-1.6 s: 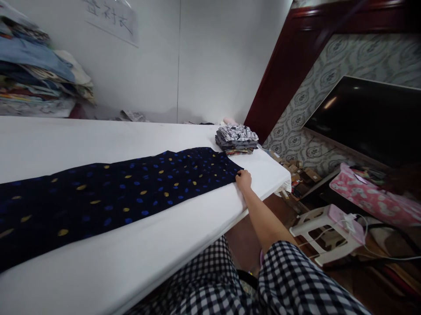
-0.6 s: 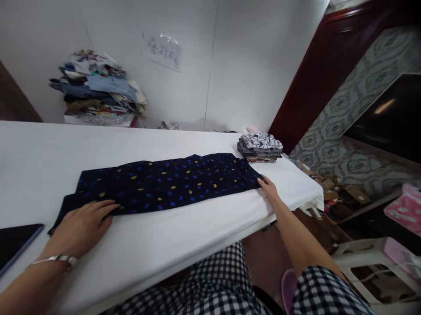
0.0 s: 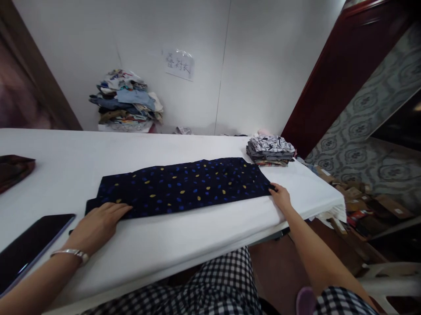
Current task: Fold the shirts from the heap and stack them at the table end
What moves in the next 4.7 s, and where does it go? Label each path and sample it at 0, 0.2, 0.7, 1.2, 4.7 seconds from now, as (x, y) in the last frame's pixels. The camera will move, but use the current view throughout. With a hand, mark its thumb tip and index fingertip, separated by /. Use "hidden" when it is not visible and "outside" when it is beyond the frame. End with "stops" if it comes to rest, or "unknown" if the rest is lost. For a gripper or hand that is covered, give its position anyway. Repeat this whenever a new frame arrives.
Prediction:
left hand: (111, 218)/(130, 205) (113, 225)/(131, 209) (120, 202)/(123, 198) (146, 172)/(143, 174) (132, 175)/(135, 176)
right hand: (271, 187)/(271, 182) (271, 190)/(271, 184) (221, 188)/(220, 178) (218, 191)/(217, 179) (298, 119)/(284, 117)

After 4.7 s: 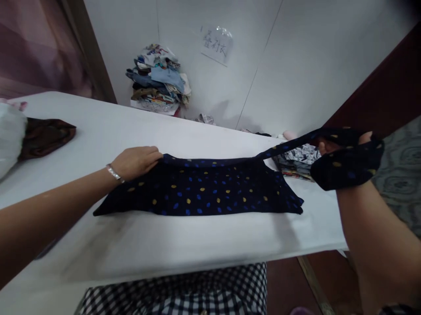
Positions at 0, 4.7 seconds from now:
navy shirt with blue and yellow spots: (209, 186) (193, 190)
right hand: (371, 135)/(351, 129) (264, 164)/(263, 161)

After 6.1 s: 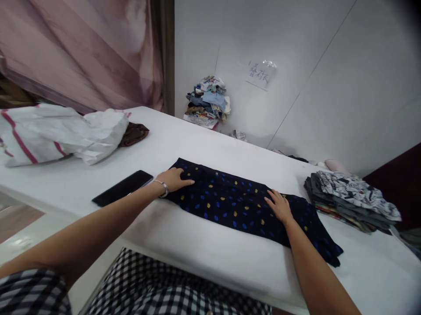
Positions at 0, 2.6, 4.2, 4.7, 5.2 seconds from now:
navy shirt with blue and yellow spots: (242, 203) (244, 205) (220, 199) (223, 199) (228, 201)
left hand: (192, 177)/(184, 173) (204, 164)/(199, 160) unknown

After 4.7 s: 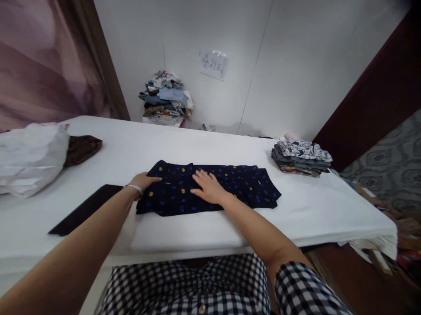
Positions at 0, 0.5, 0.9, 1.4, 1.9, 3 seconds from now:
navy shirt with blue and yellow spots: (205, 188) (209, 187) (231, 186) (229, 187) stops
left hand: (165, 179)/(158, 177) (177, 159)/(174, 161) (212, 161)/(206, 156) (201, 174)/(194, 171) (205, 177)/(199, 171) (204, 177)/(199, 169)
right hand: (192, 190)/(192, 176) (208, 171)/(206, 165) (236, 162)/(227, 166) (231, 172)/(232, 166) (233, 176)/(236, 168) (248, 191)/(249, 186)

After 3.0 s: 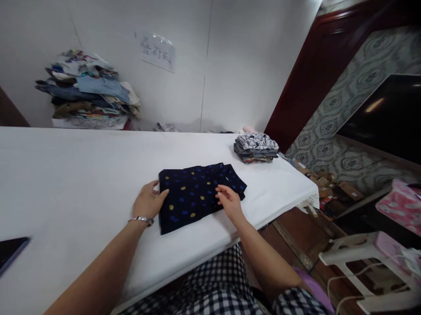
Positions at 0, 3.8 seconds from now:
navy shirt with blue and yellow spots: (197, 194) (177, 197)
left hand: (167, 188)/(160, 180) (162, 198)/(162, 202)
right hand: (217, 193)/(217, 186) (202, 182)/(204, 173)

